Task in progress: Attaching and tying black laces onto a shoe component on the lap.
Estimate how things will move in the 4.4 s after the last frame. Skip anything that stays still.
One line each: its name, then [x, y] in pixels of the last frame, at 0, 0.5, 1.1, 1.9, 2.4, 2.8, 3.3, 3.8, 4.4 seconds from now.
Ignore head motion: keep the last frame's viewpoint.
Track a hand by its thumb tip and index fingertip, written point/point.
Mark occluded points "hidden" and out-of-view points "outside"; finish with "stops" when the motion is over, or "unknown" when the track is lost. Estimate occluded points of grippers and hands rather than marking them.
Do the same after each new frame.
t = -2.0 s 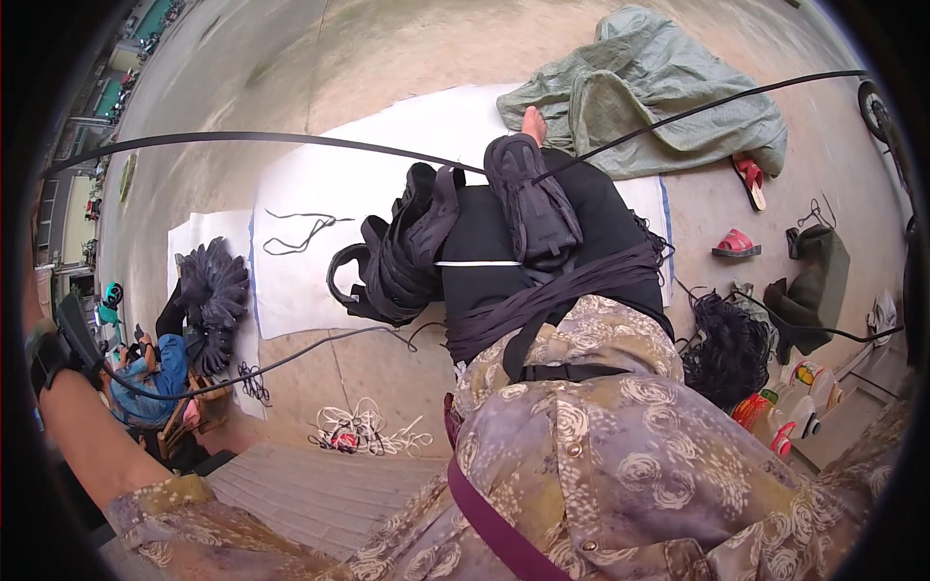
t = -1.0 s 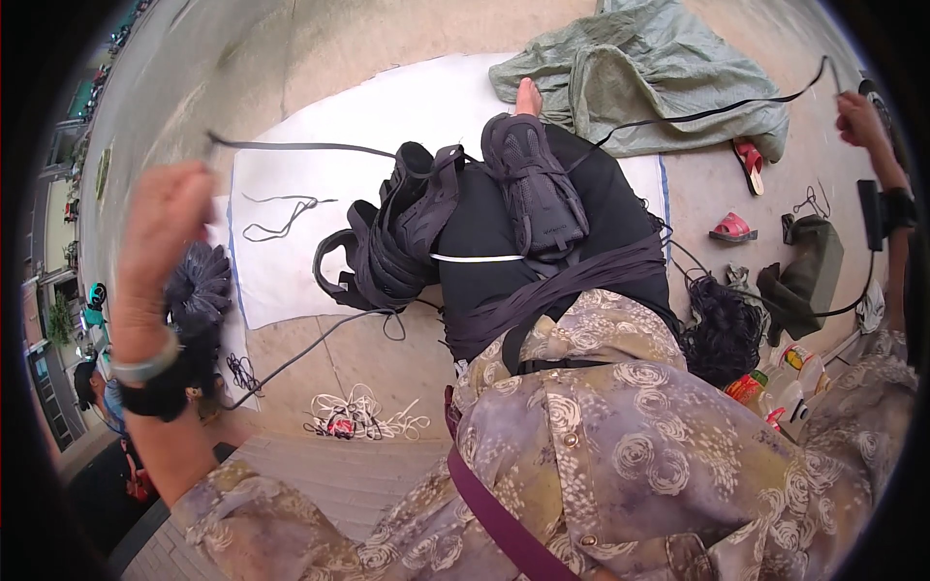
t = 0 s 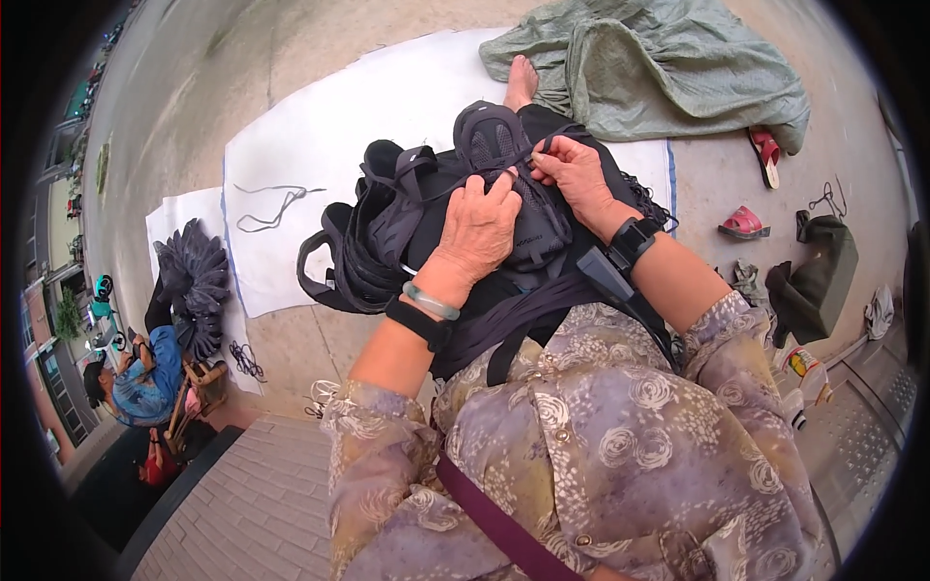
black shoelace: [516, 163] [510, 163] [501, 168] [478, 172] [473, 166] [479, 163] [487, 166] stops
left hand: [506, 214]/[507, 208] [506, 213]/[509, 208] [466, 198]/[466, 197] [478, 180]/[478, 176] [468, 170]/[462, 164] [479, 166]/[468, 163] [496, 205]/[477, 180] [485, 194]/[471, 184] [481, 196]/[473, 182]
right hand: [532, 154]/[532, 155] [530, 156]/[529, 158] [521, 163]/[534, 166] [516, 216]/[504, 180] [515, 215]/[498, 172] [515, 214]/[497, 172] [518, 212]/[501, 172] [499, 186]/[501, 158] [508, 180]/[502, 160]

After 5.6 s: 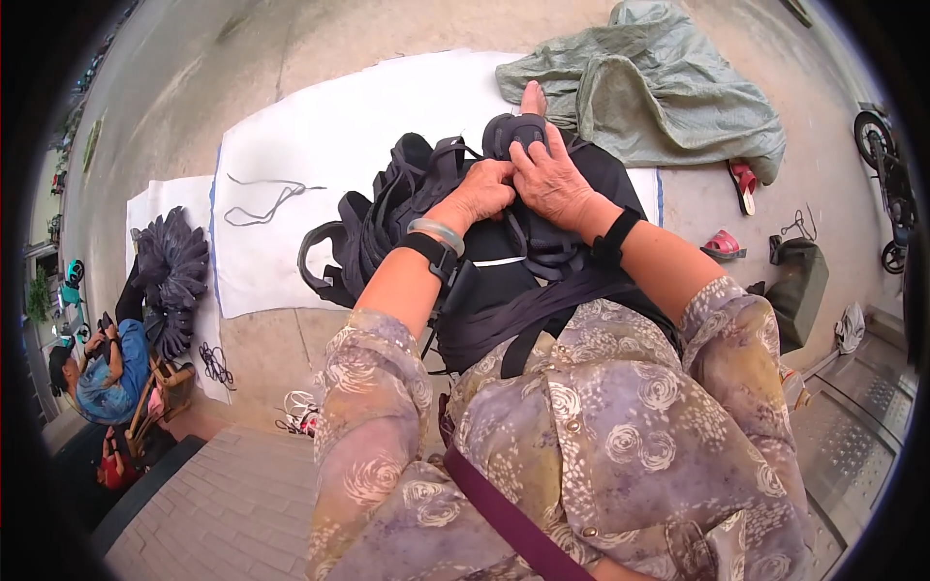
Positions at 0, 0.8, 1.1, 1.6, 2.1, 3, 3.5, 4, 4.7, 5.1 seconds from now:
black shoelace: [513, 170] [518, 167] [515, 169] [500, 171] [544, 193] [500, 173] [503, 185] [500, 175] [515, 175] [520, 177]
dark gray shoe upper: [535, 193] [524, 185] [522, 188] [504, 193] [504, 193] [504, 193] [504, 193] [504, 193] [508, 198] [513, 197]
left hand: [508, 191]/[518, 187] [497, 189]/[489, 184] [488, 182]/[478, 172] [490, 145]/[489, 153] [529, 186]/[535, 172] [456, 157]/[460, 148] [454, 144]/[465, 164] [480, 165]/[448, 146] [511, 188]/[462, 132] [507, 191]/[468, 131]
right hand: [524, 178]/[525, 168] [733, 255]/[738, 259] [603, 190]/[608, 189] [527, 156]/[519, 169] [614, 215]/[607, 223] [526, 202]/[535, 199] [709, 259]/[710, 251] [565, 228]/[570, 175] [532, 194]/[532, 173] [543, 188]/[537, 175]

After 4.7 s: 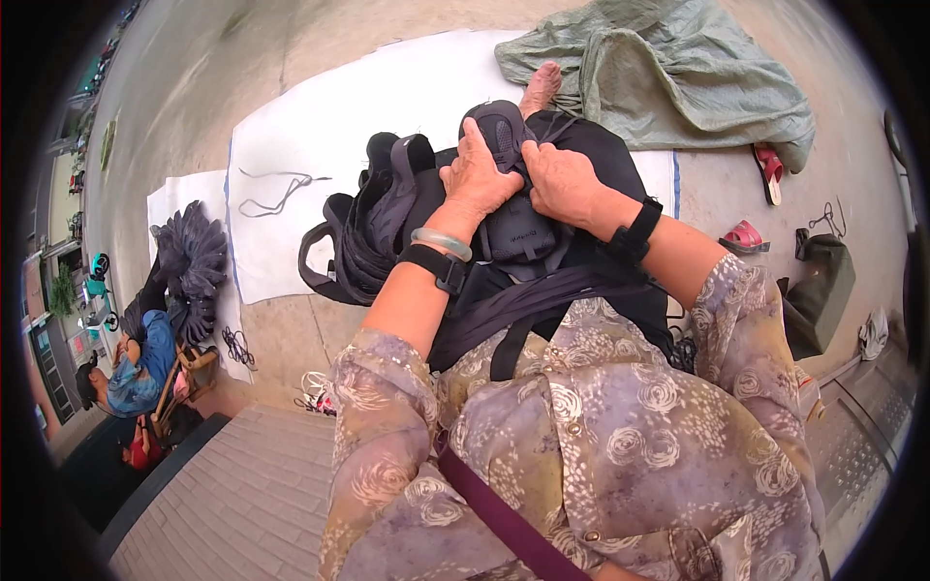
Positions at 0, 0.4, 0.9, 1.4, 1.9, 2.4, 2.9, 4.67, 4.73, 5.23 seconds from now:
black shoelace: [520, 164] [525, 166] [534, 155] [534, 155] [513, 165] [526, 164] [529, 166] [533, 178] [544, 175] [549, 196]
dark gray shoe upper: [513, 189] [517, 187] [522, 185] [525, 182] stops
left hand: [517, 177]/[464, 120] [513, 180]/[470, 120] [517, 169]/[516, 170] [526, 178]/[525, 177] [318, 408]/[316, 417] [478, 199]/[471, 201] [527, 201]/[503, 204] [341, 358]/[352, 341] [299, 372]/[308, 340] unknown
right hand: [538, 184]/[538, 162] [549, 178]/[543, 164] [549, 175]/[530, 166] [548, 180]/[528, 158] [556, 173]/[552, 142] [553, 129]/[550, 109] [559, 130]/[553, 128] [612, 190]/[596, 181] [649, 187]/[625, 173] unknown

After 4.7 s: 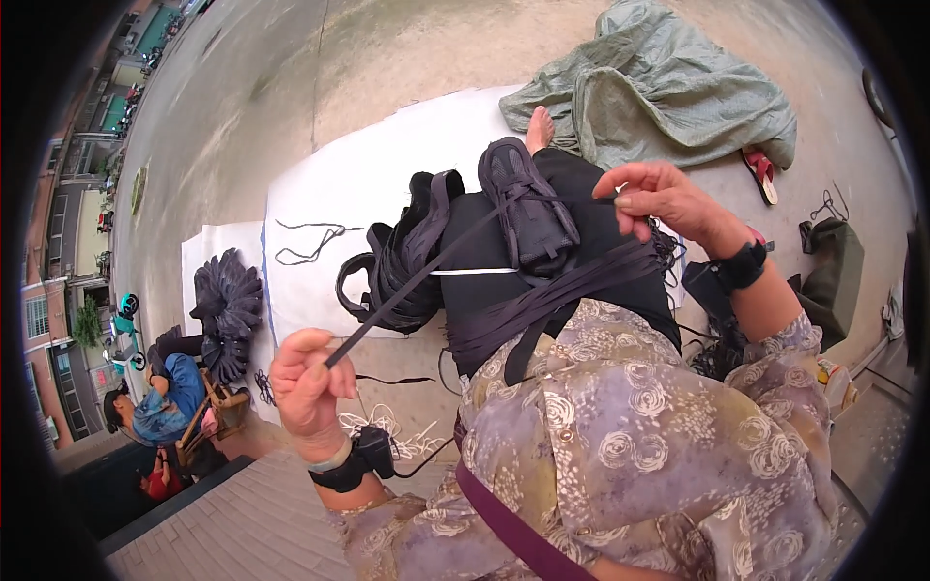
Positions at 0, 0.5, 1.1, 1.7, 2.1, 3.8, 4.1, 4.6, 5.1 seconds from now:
black shoelace: [517, 199] [510, 209] [495, 230] [500, 170] [496, 184] [550, 244] [521, 206] [506, 208] [514, 200]

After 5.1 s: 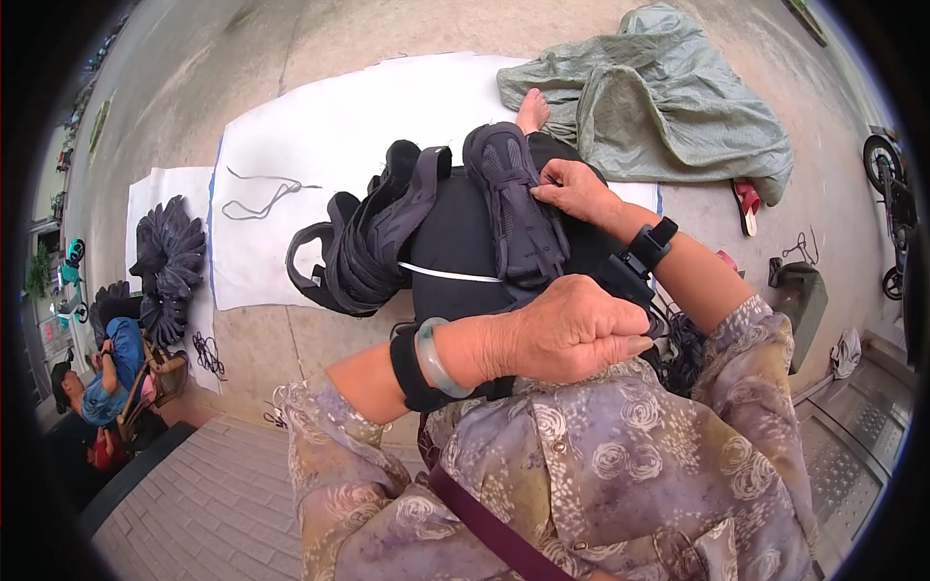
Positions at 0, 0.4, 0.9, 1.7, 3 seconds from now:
black shoelace: [526, 196] [529, 192] [530, 193] [547, 200] [527, 193]
left hand: [641, 355]/[608, 345] [643, 330]/[618, 323] [677, 312]/[667, 303] [549, 364]/[558, 341] [502, 221]/[496, 197]
right hand: [536, 187]/[549, 184] [539, 199]/[549, 197] [556, 204]/[560, 195] [620, 238]/[615, 231] [571, 205]/[574, 198]

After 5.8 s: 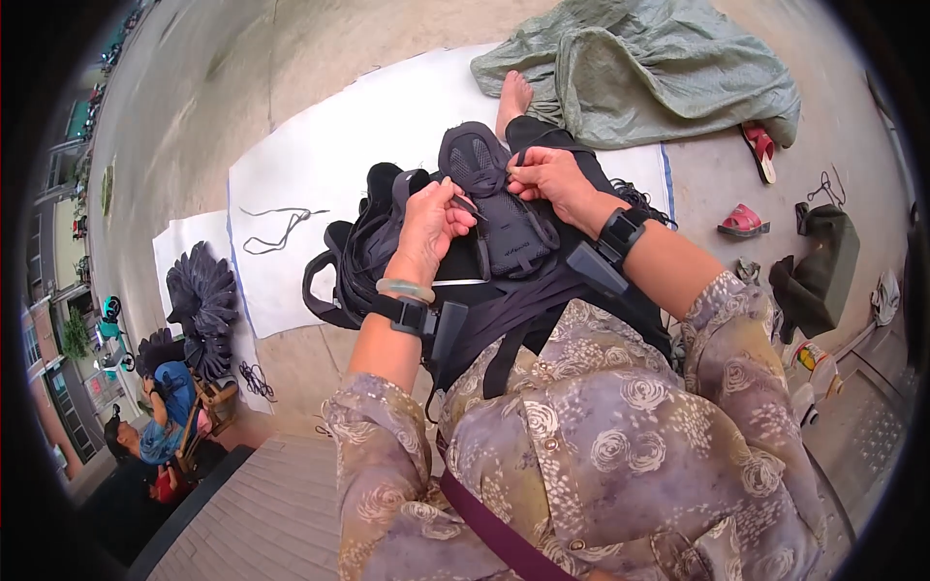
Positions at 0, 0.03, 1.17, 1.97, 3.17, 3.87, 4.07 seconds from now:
black shoelace: [491, 190] [492, 189] [483, 188] [477, 192] [479, 192] [470, 200] [471, 198]
left hand: [451, 182]/[460, 195] [445, 180]/[456, 193] [442, 196]/[444, 209] [446, 181]/[436, 194] [458, 188]/[447, 190] [488, 224]/[465, 210] [480, 224]/[467, 217]
right hand: [513, 166]/[513, 169] [512, 164]/[512, 167] [515, 181]/[518, 172] [494, 203]/[529, 190] [497, 206]/[533, 195] [492, 205]/[482, 198] [490, 205]/[480, 197]

